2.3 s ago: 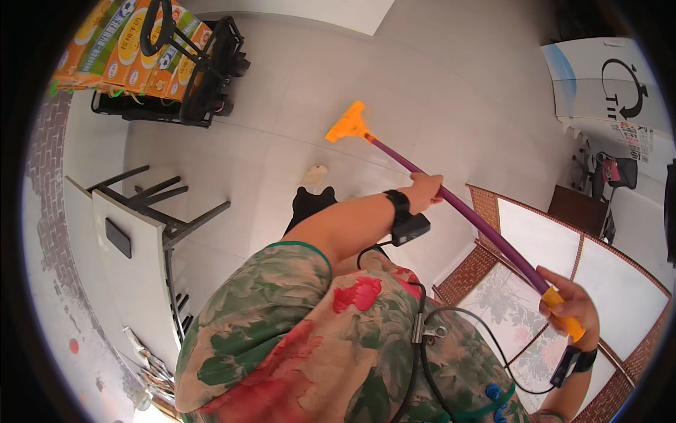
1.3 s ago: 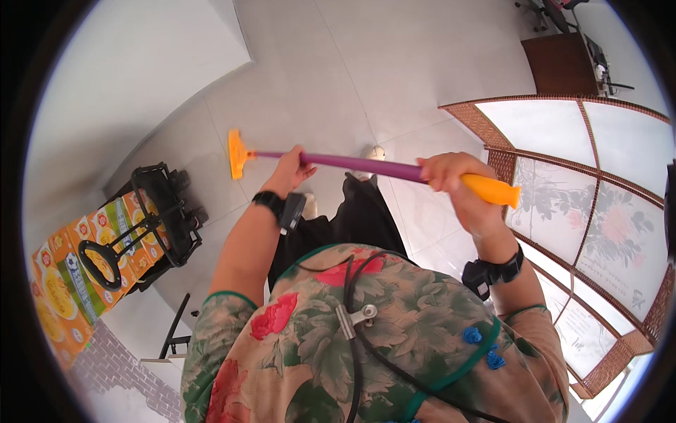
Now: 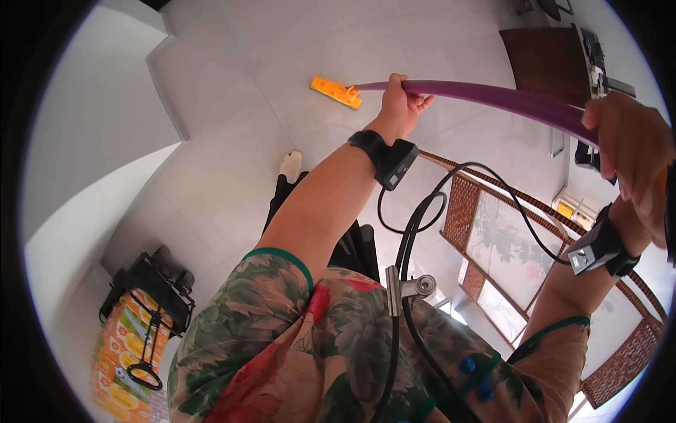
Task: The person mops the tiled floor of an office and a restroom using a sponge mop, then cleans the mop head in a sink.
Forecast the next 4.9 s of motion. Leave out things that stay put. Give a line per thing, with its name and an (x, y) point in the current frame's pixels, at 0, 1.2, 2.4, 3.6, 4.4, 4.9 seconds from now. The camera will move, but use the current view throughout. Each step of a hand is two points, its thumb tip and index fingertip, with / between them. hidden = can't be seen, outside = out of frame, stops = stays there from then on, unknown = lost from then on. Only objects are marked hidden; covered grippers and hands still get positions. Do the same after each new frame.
orange sponge mop with purple handle: (454, 90) (395, 285) (378, 155) (392, 274) (407, 84) outside
left hand: (406, 77)/(408, 88) (394, 275)/(394, 277) (368, 128)/(367, 136) (391, 266)/(389, 269) (269, 81)/(275, 89) (153, 78)/(162, 79)
right hand: (620, 236)/(616, 199) (411, 399)/(421, 382) (416, 293)/(430, 265) (409, 382)/(419, 370) (449, 226)/(459, 200) (448, 41)/(436, 26)

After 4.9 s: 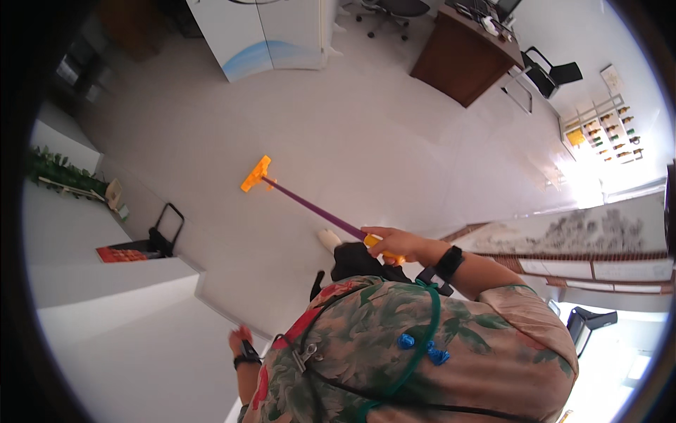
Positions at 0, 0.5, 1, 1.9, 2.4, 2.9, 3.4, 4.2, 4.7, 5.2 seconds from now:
orange sponge mop with purple handle: (315, 209) (212, 128) (168, 89) (170, 40) (152, 40) (141, 37) (128, 37) (144, 26) (164, 16) (143, 28)
left hand: (229, 329)/(237, 328) (215, 290)/(218, 287) (142, 215)/(144, 215) (142, 116)/(143, 116) (134, 94)/(135, 94) (128, 92)/(131, 92) (122, 85)/(124, 83) (154, 28)/(157, 28) (177, 15)/(178, 15) (153, 28)/(154, 28)
right hand: (373, 252)/(361, 232) (241, 147)/(245, 140) (180, 98)/(186, 96) (171, 45)/(176, 47) (161, 35)/(165, 36) (151, 25)/(155, 28) (138, 29)/(138, 31) (145, 5)/(148, 7) outside (147, 4)/(149, 7)

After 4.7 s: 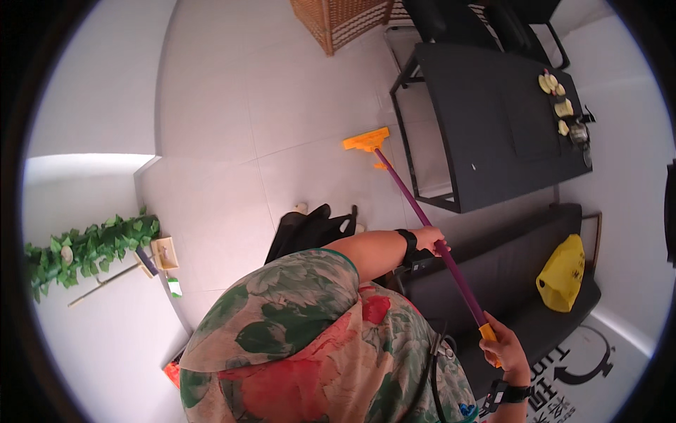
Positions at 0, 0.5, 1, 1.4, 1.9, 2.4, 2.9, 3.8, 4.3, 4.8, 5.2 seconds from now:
orange sponge mop with purple handle: (428, 225) (376, 113) (273, 39) (211, 11) outside outside outside outside outside outside outside
left hand: (442, 238)/(443, 237) (397, 125)/(398, 126) (303, 48)/(299, 57) (218, 19)/(226, 26) outside outside outside outside outside outside outside
right hand: (482, 345)/(485, 316) (464, 176)/(455, 153) (289, 48)/(301, 46) (196, 24)/(197, 24) (174, 0)/(177, 3) outside outside outside outside outside outside

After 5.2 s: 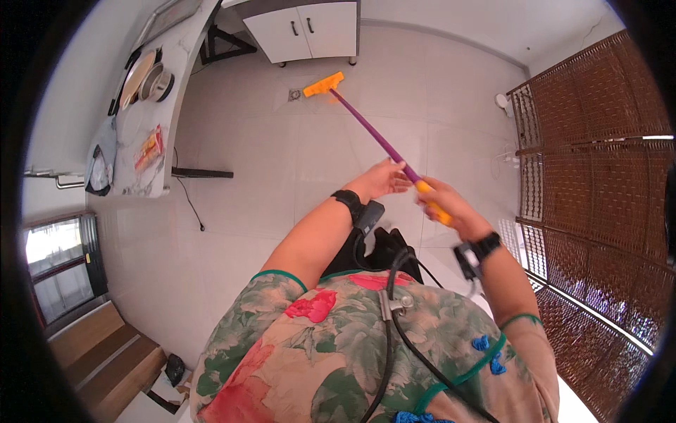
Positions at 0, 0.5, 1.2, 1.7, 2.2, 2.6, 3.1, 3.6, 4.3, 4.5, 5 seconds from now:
orange sponge mop with purple handle: (379, 139) (447, 199) (467, 65) (467, 66) (509, 187) (480, 297) (516, 260) (517, 303) (511, 321) (512, 307) (451, 294)
left hand: (405, 167)/(401, 164) (443, 199)/(440, 205) (441, 67)/(442, 70) (437, 58)/(435, 60) (484, 190)/(479, 189) (458, 299)/(455, 301) (494, 233)/(491, 235) (493, 292)/(487, 294) (494, 309)/(491, 307) (500, 294)/(496, 292) (427, 281)/(425, 274)
right hand: (420, 199)/(415, 187) (523, 298)/(517, 270) (524, 102)/(525, 92) (516, 73)/(520, 77) (563, 260)/(555, 270) (508, 401)/(495, 408) (540, 342)/(531, 344) (541, 385)/(532, 389) (517, 368)/(513, 368) (519, 338)/(514, 339) (468, 316)/(456, 309)

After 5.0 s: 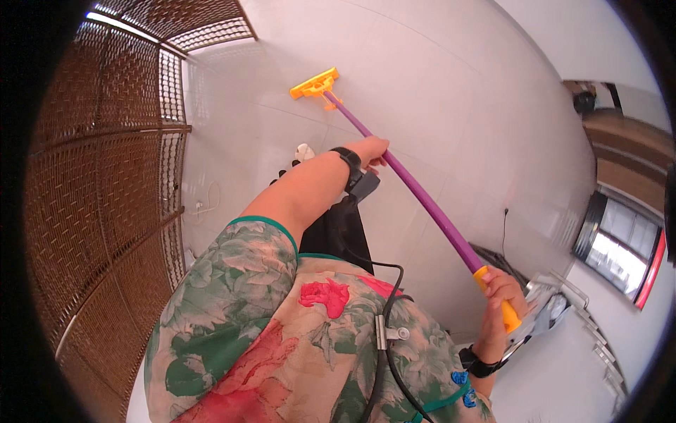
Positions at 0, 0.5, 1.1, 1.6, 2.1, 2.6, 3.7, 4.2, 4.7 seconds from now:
orange sponge mop with purple handle: (395, 165) (394, 293) (346, 326) (334, 382) (304, 409) (273, 405) (289, 389) (312, 376) (295, 403)
left hand: (385, 145)/(384, 156) (383, 253)/(376, 259) (341, 266)/(334, 269) (331, 348)/(324, 347) (300, 391)/(294, 389) (270, 391)/(265, 385) (330, 353)/(326, 351) (345, 380)/(346, 382) (326, 411)/(324, 413)
right hand: (494, 299)/(493, 299) (430, 403)/(429, 400) (352, 416)/(354, 417) outside outside outside outside (246, 391)/(244, 390) (263, 392)/(268, 389)

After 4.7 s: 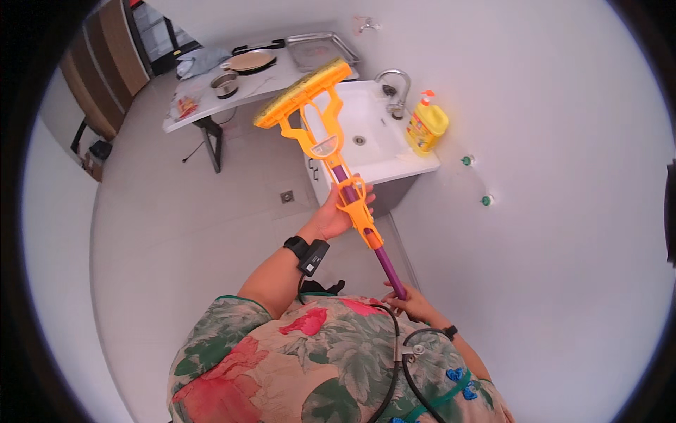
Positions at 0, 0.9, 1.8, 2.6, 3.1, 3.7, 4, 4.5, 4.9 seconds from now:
orange sponge mop with purple handle: (372, 239) (376, 193) (376, 194) (390, 177) (391, 183) (392, 175) stops
chrome faucet handle: (397, 112) (398, 109) (393, 107) (389, 98) (389, 98) (389, 98) (389, 98) hidden hidden
left hand: (334, 182)/(360, 180) (398, 112)/(399, 108) (396, 122)/(397, 116) (356, 149)/(353, 149) (368, 155)/(366, 160) (385, 143)/(389, 143) stops
right hand: (389, 298)/(387, 290) (378, 231)/(383, 241) (381, 227)/(386, 236) (392, 217)/(398, 227) (394, 223)/(399, 231) (391, 217)/(396, 225) stops

